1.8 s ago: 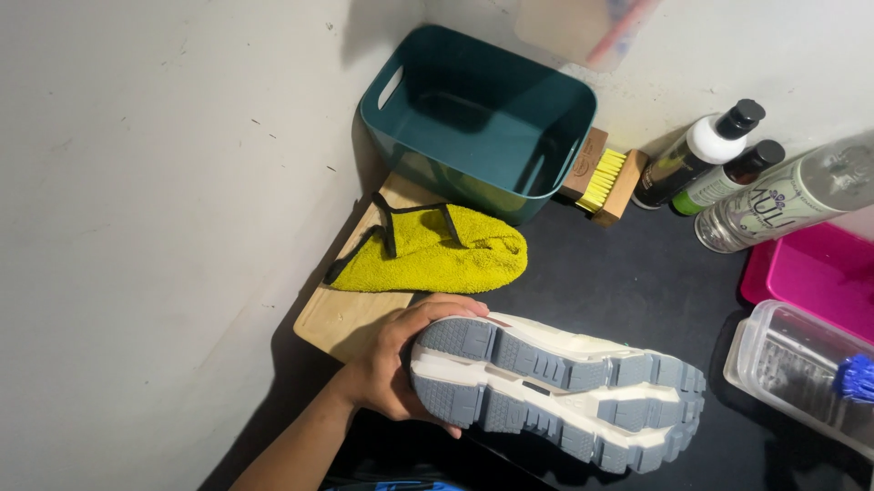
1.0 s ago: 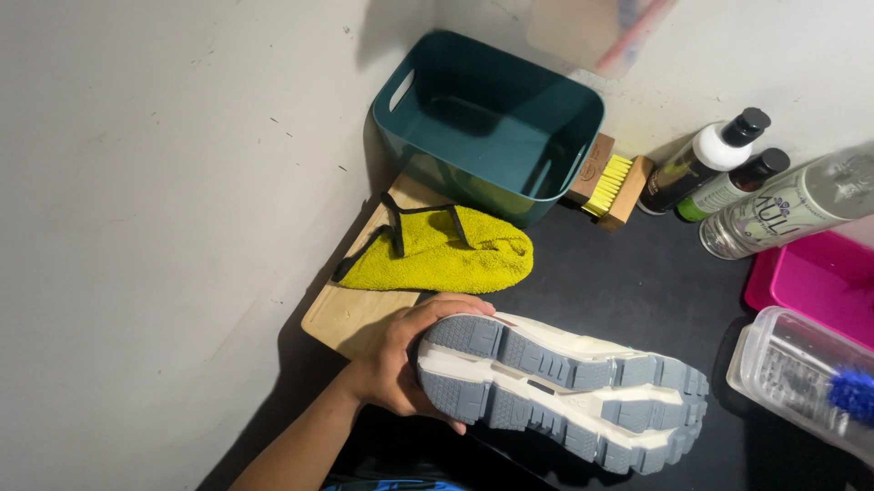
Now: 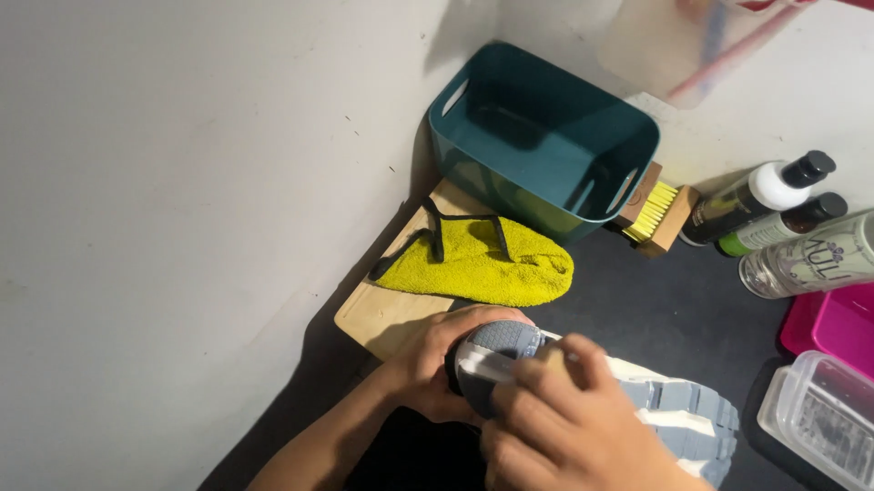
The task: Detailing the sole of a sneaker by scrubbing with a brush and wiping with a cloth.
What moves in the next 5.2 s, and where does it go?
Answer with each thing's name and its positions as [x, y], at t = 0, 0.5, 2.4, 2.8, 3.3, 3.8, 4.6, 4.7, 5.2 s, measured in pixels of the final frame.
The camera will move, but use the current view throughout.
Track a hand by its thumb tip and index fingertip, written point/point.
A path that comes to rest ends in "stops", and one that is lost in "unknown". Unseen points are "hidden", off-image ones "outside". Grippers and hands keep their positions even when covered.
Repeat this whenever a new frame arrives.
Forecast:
white sneaker with gray sole: [621, 389] [603, 405] [699, 399] [651, 415] [630, 418] [656, 435] [695, 484] [699, 478] [685, 436]
wooden brush with blue bristles: [550, 360] [527, 411] [598, 336] [550, 397] [762, 432] outside outside outside outside
left hand: [497, 413]/[523, 320] [492, 421]/[525, 335] [523, 433]/[549, 341] [516, 428]/[548, 340] [535, 451]/[560, 343] [542, 473]/[572, 344] [661, 417]/[692, 367] [667, 398]/[696, 360] [642, 386]/[693, 353]
right hand: [485, 418]/[497, 437] [471, 462]/[488, 454] [532, 417]/[538, 411] [533, 431]/[510, 423] [827, 418]/[755, 406] outside outside outside outside

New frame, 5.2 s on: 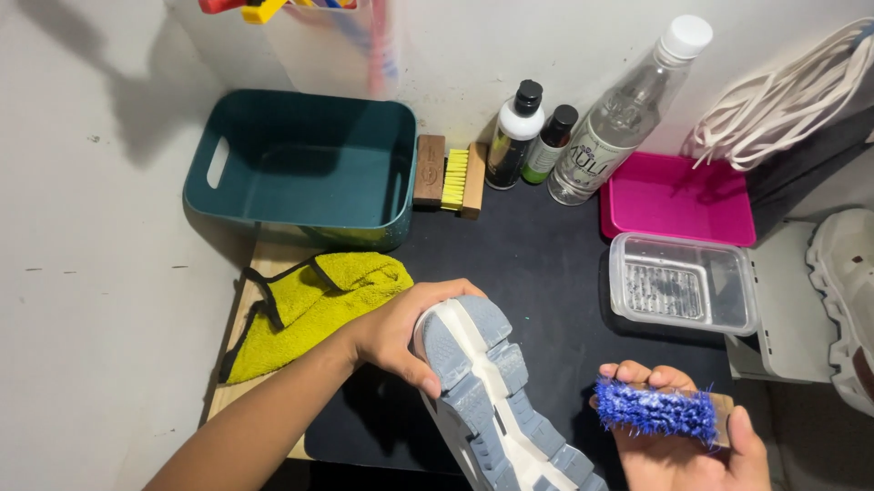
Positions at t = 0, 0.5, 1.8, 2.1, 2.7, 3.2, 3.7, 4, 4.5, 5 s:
white sneaker with gray sole: [500, 406] [468, 382] [484, 397] [496, 397] [476, 380] [500, 407] [474, 382] [497, 410] [480, 377] [476, 384]
wooden brush with blue bristles: [661, 412] [488, 449] [514, 344] [526, 332] [521, 434] [529, 341] [508, 424] [540, 359] [496, 399] [522, 423]
left hand: [438, 389]/[493, 319] [445, 382]/[487, 317] [463, 387]/[492, 326] [465, 383]/[492, 324] [465, 393]/[501, 328] [473, 394]/[503, 332] [469, 396]/[503, 332] [473, 398]/[505, 333] [469, 400]/[503, 333] [471, 405]/[503, 337]
right hand: [741, 412]/[685, 412] [502, 447]/[494, 416] [486, 369]/[499, 333] [501, 352]/[512, 321] [497, 412]/[506, 400] [511, 363]/[522, 328] [497, 423]/[505, 389] [522, 382]/[532, 343] [503, 442]/[507, 422] [503, 412]/[509, 394]

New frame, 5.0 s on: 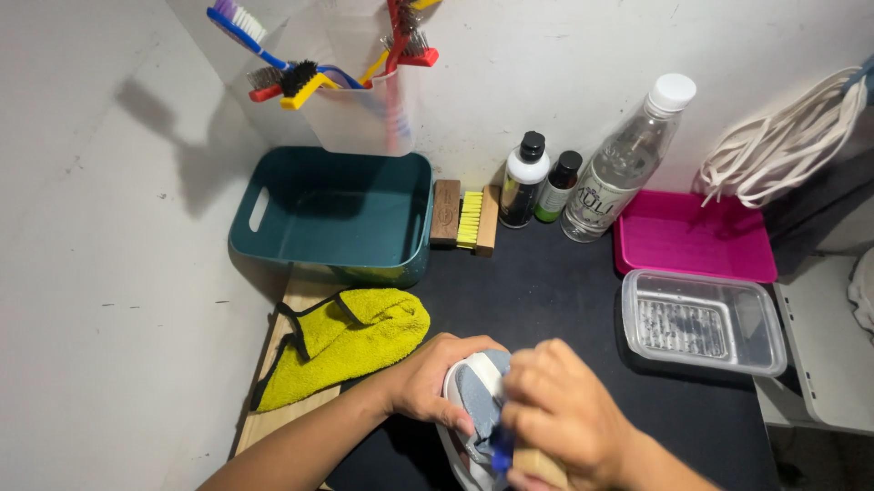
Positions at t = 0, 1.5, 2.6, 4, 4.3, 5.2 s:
white sneaker with gray sole: [481, 415] [481, 402] [487, 413] [511, 432] [482, 422] [474, 406]
wooden brush with blue bristles: [522, 453] hidden [530, 410] [540, 366] [524, 411] [475, 426]
left hand: [473, 433]/[510, 370] [476, 432]/[510, 370] [475, 443]/[509, 374] [468, 450]/[513, 374] [469, 445]/[510, 374] [465, 442]/[508, 374]
right hand: [502, 440]/[511, 425] [504, 436]/[503, 432] [509, 432]/[530, 388] [530, 374]/[534, 351] [505, 450]/[511, 400] [462, 472]/[477, 454]

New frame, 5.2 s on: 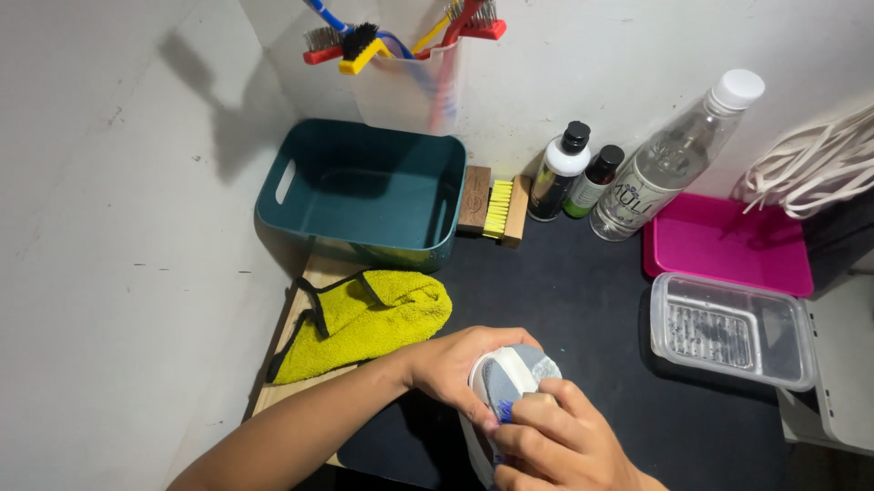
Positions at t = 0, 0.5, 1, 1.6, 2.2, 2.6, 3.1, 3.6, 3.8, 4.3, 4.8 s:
white sneaker with gray sole: [503, 393] [525, 440] [544, 453] outside [552, 462] [557, 443] [561, 438] [565, 443] [564, 441] [571, 447] [577, 446]
wooden brush with blue bristles: [511, 412] [553, 383] [580, 385] outside outside outside outside outside outside outside [638, 490]
left hand: [494, 427]/[537, 363] [498, 439]/[539, 369] [498, 455]/[544, 379] outside/[506, 419] outside outside outside outside outside outside outside
right hand: [497, 457]/[510, 441] [534, 419]/[546, 382] [567, 394]/[579, 365] outside outside outside outside outside outside outside/[611, 481] [604, 490]/[622, 472]

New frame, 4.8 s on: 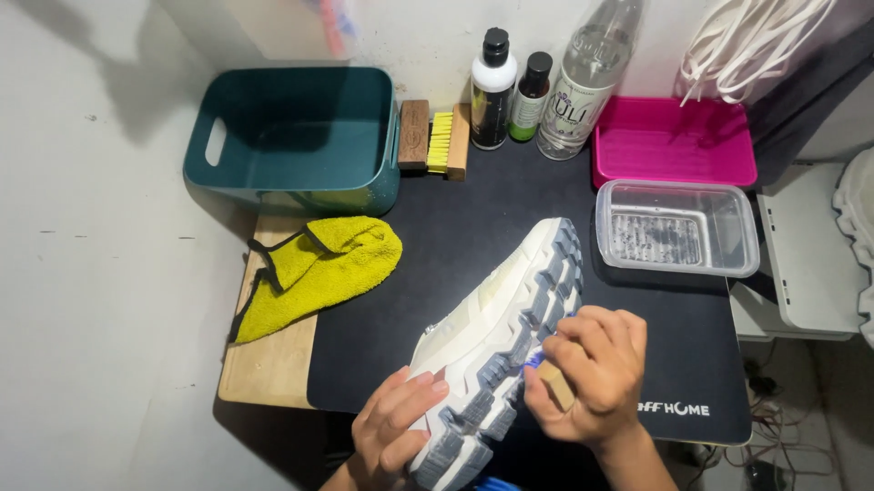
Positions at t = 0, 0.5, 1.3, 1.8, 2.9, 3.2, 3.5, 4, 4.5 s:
white sneaker with gray sole: [500, 346] [494, 337] [467, 327] [455, 316] [452, 303] [463, 327] [463, 327] [474, 296] [456, 310]
wooden brush with blue bristles: [550, 374] [497, 416] [645, 343] [660, 360] stops
yellow microfiber cloth: [318, 271] [318, 271] [318, 271] [318, 271] [318, 268] [470, 291] [464, 297] [441, 322] [384, 279]
left hand: [451, 450]/[417, 437] [448, 462]/[412, 425] [457, 438]/[377, 347] [435, 424]/[362, 331] [293, 280]/[292, 257] [448, 322]/[466, 261] [430, 324]/[466, 281] [430, 338]/[422, 320] [377, 302]/[372, 270]
right hand: [520, 379]/[540, 362] [473, 430]/[495, 405] [722, 350]/[674, 338] [743, 415]/[752, 382] [471, 351]/[502, 288] [459, 365]/[512, 290] [461, 355]/[511, 287] [469, 349]/[511, 294] [457, 357]/[513, 296]

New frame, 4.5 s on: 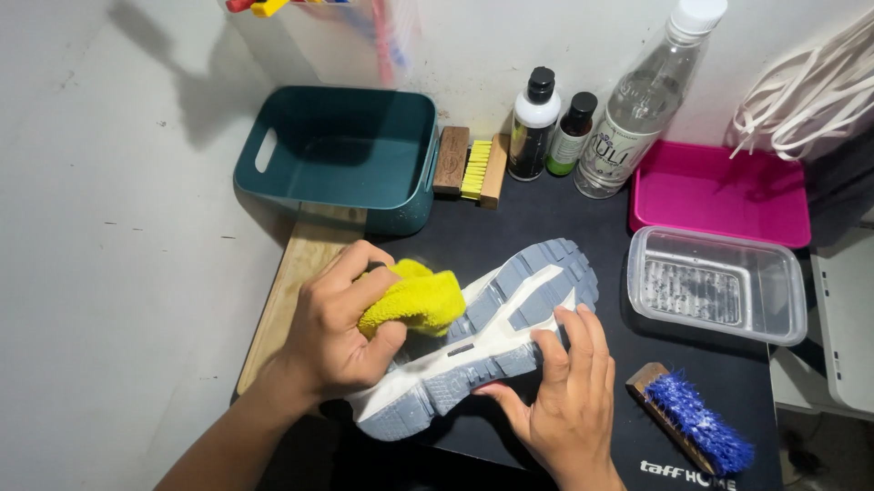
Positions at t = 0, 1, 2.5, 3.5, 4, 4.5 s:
white sneaker with gray sole: [481, 341] [498, 349] [510, 310] [480, 327] [482, 332] [474, 332]
yellow microfiber cloth: [412, 300] [453, 332] [502, 326] [474, 257] [495, 293] [486, 306]
left hand: [406, 327]/[404, 294] [432, 359]/[450, 314] [506, 355]/[509, 316] [472, 278]/[466, 242] [484, 302]/[483, 278] [469, 328]/[493, 320]
right hand: [477, 389]/[540, 335] [485, 387]/[535, 343] [542, 344]/[538, 319] [519, 348]/[539, 320] stops

